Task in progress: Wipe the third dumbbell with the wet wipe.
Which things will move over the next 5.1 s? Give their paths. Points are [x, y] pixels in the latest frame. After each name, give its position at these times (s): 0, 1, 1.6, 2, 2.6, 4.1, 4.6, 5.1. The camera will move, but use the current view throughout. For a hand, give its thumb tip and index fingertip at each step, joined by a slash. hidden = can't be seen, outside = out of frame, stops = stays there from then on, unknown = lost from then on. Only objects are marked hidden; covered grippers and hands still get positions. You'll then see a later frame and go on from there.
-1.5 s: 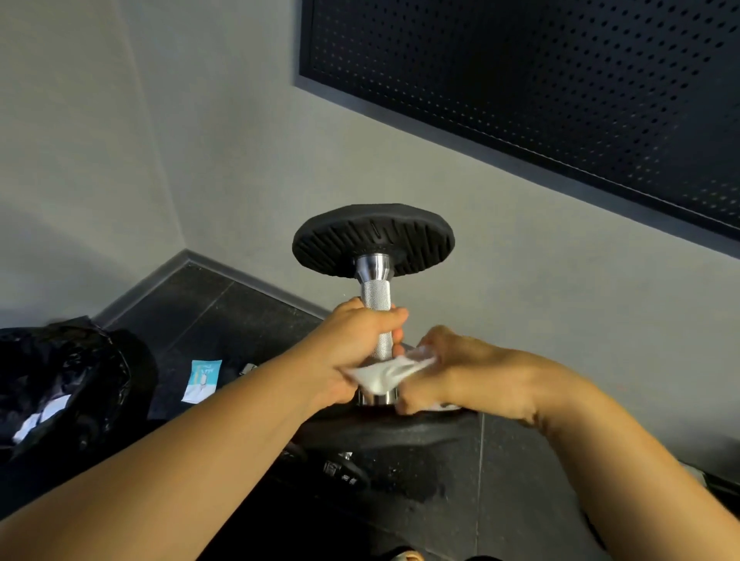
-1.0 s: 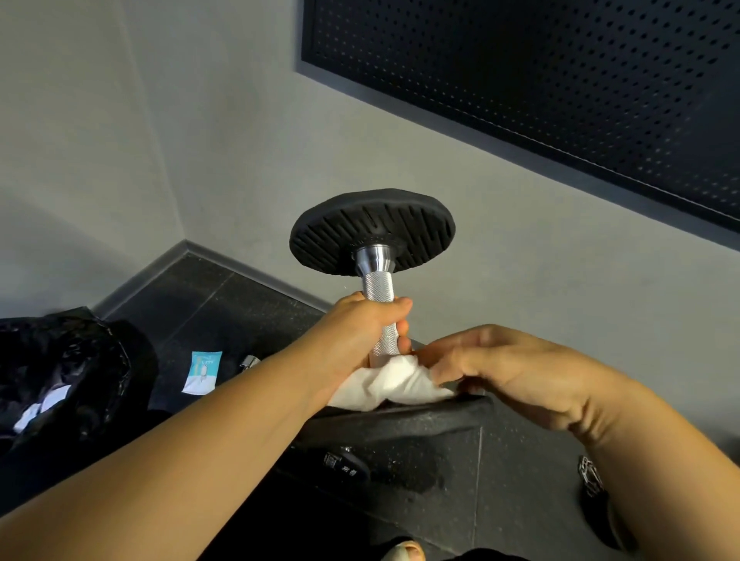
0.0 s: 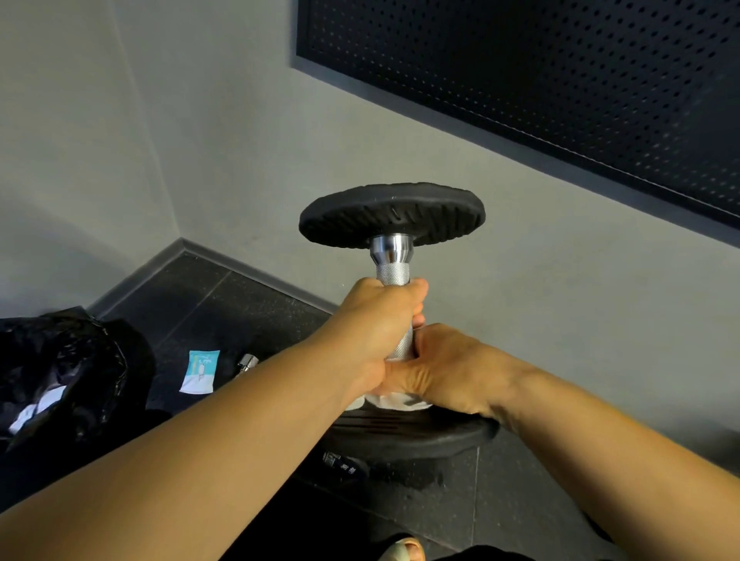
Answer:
black 2 kg dumbbell with chrome handle: [395, 317] [404, 309] [395, 307] [377, 326] [369, 355] [367, 365] [385, 340] [376, 337]
white wet wipe: [393, 400] [385, 386] [387, 382] [413, 329] [374, 315] [406, 295] [430, 274] [381, 382]
left hand: [427, 274]/[427, 290] [461, 252]/[428, 262] [443, 236]/[418, 259] [416, 243]/[410, 272] [393, 269]/[414, 287] [390, 277]/[422, 312] [404, 258]/[411, 300] [384, 253]/[409, 306]
right hand: [358, 386]/[379, 387] [379, 388]/[368, 390] [387, 396]/[373, 386] [422, 334]/[437, 372] [358, 327]/[352, 300] [424, 296]/[417, 286] [454, 270]/[445, 258] [382, 402]/[365, 391]

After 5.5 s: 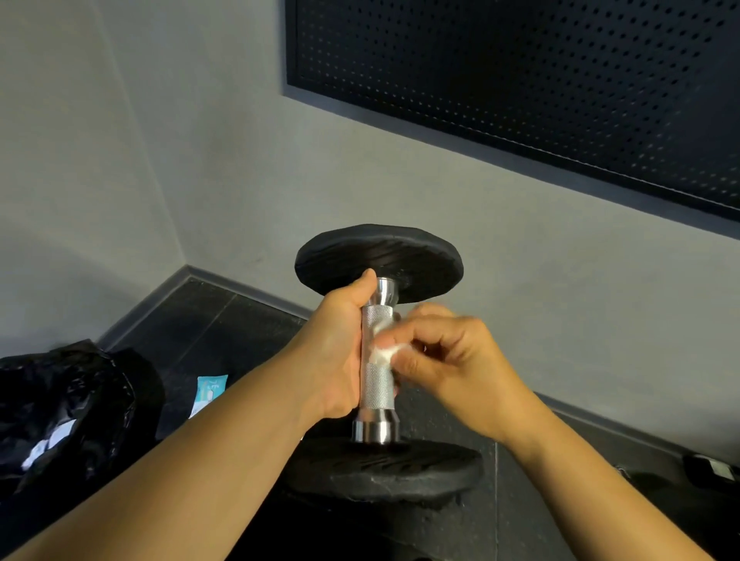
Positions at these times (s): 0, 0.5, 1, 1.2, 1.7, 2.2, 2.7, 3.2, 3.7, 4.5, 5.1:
black 2 kg dumbbell with chrome handle: [378, 359] [371, 355] [370, 351] [362, 352] [360, 350] [360, 344] [340, 340] [334, 352] [325, 350] [294, 314] [299, 336]
white wet wipe: [387, 353] [415, 295] [393, 256] [380, 313] [368, 418] [372, 331] [430, 370] [385, 406] [381, 348] [400, 359] [365, 391]
left hand: [376, 274]/[417, 316] [350, 275]/[404, 324] [375, 279]/[397, 318] [350, 278]/[390, 315] [355, 272]/[387, 313] [353, 264]/[385, 301] [376, 284]/[362, 291] [381, 284]/[351, 313] [376, 255]/[320, 301] [290, 239]/[293, 268] [324, 245]/[329, 281]
right hand: [387, 357]/[370, 349] [427, 293]/[425, 289] [406, 262]/[392, 249] [392, 310]/[378, 300] [369, 416]/[360, 413] [369, 319]/[379, 324] [426, 351]/[439, 375] [363, 385]/[408, 394] [378, 353]/[386, 369] [393, 323]/[416, 365] [354, 355]/[368, 355]

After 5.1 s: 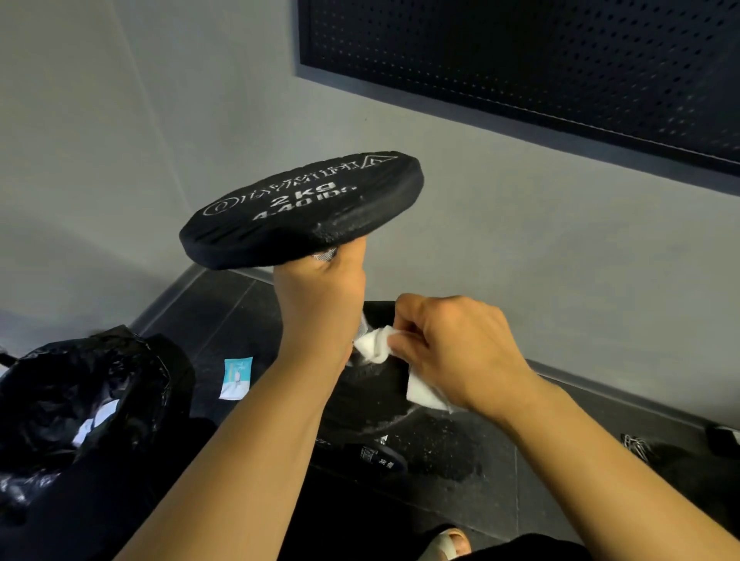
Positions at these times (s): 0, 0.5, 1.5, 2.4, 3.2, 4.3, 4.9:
black 2 kg dumbbell with chrome handle: [338, 307] [360, 316] [321, 294] [342, 308] [309, 292] [331, 295] [325, 285]
white wet wipe: [399, 359] [412, 318] [438, 296] [395, 310] [423, 287] [432, 337] [422, 270]
left hand: [357, 219]/[366, 252] [385, 232]/[354, 276] [321, 216]/[320, 256] [361, 233]/[326, 278] [301, 233]/[308, 258] [309, 240]/[326, 282] [303, 245]/[321, 276]
right hand: [387, 325]/[400, 326] [386, 303]/[406, 311] [430, 274]/[444, 284] [371, 298]/[385, 301] [433, 251]/[447, 279] [410, 325]/[418, 335] [425, 261]/[433, 284]

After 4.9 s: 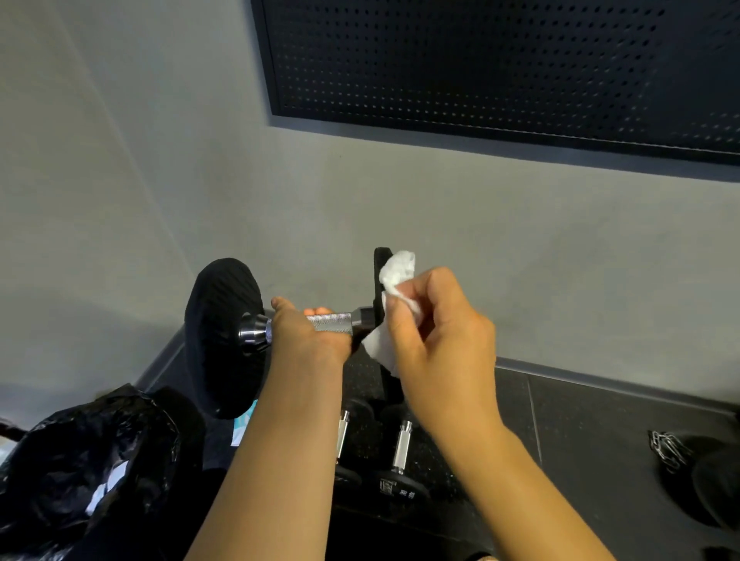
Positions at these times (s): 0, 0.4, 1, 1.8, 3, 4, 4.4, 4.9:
black 2 kg dumbbell with chrome handle: [310, 325] [314, 318] [315, 315] [321, 329] [330, 343] [369, 359] [402, 389] [401, 392]
white wet wipe: [393, 303] [409, 351] [405, 387] [421, 319] [413, 265] [461, 311] [400, 308] [422, 312]
left hand: [286, 289]/[304, 317] [292, 283]/[311, 303] [297, 281]/[315, 303] [310, 292]/[327, 312] [322, 304]/[346, 326] [387, 314]/[373, 342] [432, 353]/[419, 363] [441, 378]/[416, 370]
right hand: [396, 294]/[405, 316] [403, 374]/[404, 372] [424, 390]/[418, 383] [423, 342]/[424, 356] [420, 273]/[401, 252] [465, 294]/[462, 295] [411, 303]/[412, 298] [419, 329]/[407, 319]

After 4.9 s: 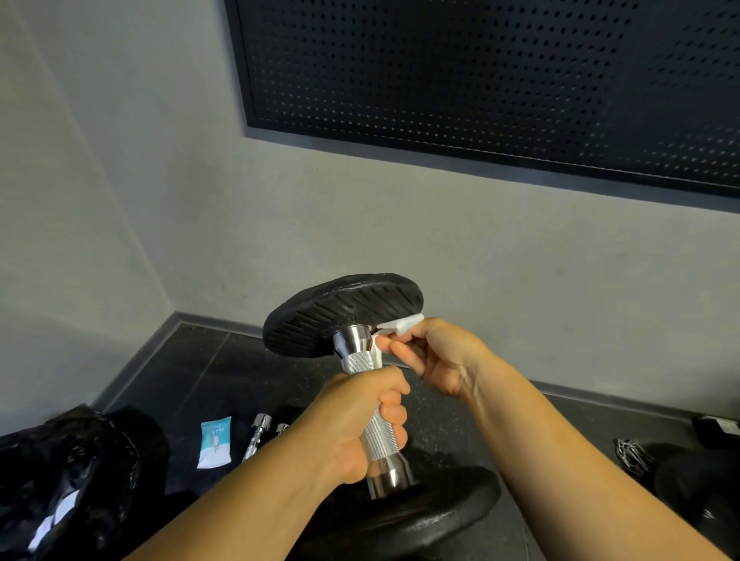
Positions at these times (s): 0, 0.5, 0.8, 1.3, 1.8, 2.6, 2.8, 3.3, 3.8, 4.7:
black 2 kg dumbbell with chrome handle: [372, 411] [376, 408] [383, 407] [393, 418] [393, 413] [387, 406] [387, 402] [385, 404] [388, 408] [386, 393]
white wet wipe: [395, 327] [397, 314] [405, 309] [419, 347] [416, 340] [433, 340] [428, 331] [434, 331] [418, 327] [413, 328]
left hand: [413, 395]/[388, 388] [404, 370]/[403, 376] [405, 374]/[402, 379] [438, 397]/[431, 380] [397, 348]/[404, 358] [392, 343]/[408, 367] [397, 337]/[410, 362] [387, 319]/[401, 357] [386, 321]/[402, 361] [377, 312]/[413, 359]
right hand: [393, 345]/[380, 335] [400, 324]/[415, 299] [408, 326]/[410, 303] [396, 341]/[389, 344] [436, 326]/[425, 318] [424, 328]/[408, 324] [427, 319]/[422, 318] [466, 314]/[471, 308] [424, 334]/[434, 326] [415, 335]/[424, 323]

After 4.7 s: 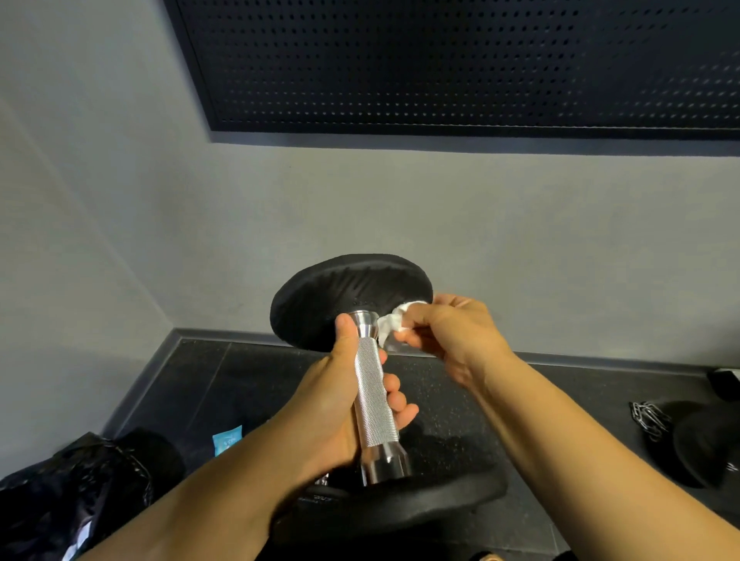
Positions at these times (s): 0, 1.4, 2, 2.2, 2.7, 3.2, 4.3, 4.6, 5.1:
black 2 kg dumbbell with chrome handle: [372, 393] [348, 417] [318, 425] [317, 421] [314, 420] [310, 416] [310, 423] [309, 408] [305, 397]
white wet wipe: [397, 320] [390, 346] [318, 327] [313, 316] [399, 318] [370, 338] [378, 333] [405, 343] [382, 364]
left hand: [353, 309]/[398, 354] [381, 357]/[383, 369] [366, 390]/[360, 383] [357, 391]/[359, 362] [358, 391]/[356, 381] [353, 375]/[343, 378] [356, 384]/[346, 391] [340, 372]/[334, 380] [331, 360]/[322, 350]
right hand: [400, 328]/[407, 315] [396, 308]/[384, 304] [312, 282]/[318, 290] [312, 286]/[321, 295] [411, 315]/[403, 320] [362, 326]/[352, 328] [368, 318]/[366, 332] [409, 360]/[390, 359] [404, 356]/[389, 333]

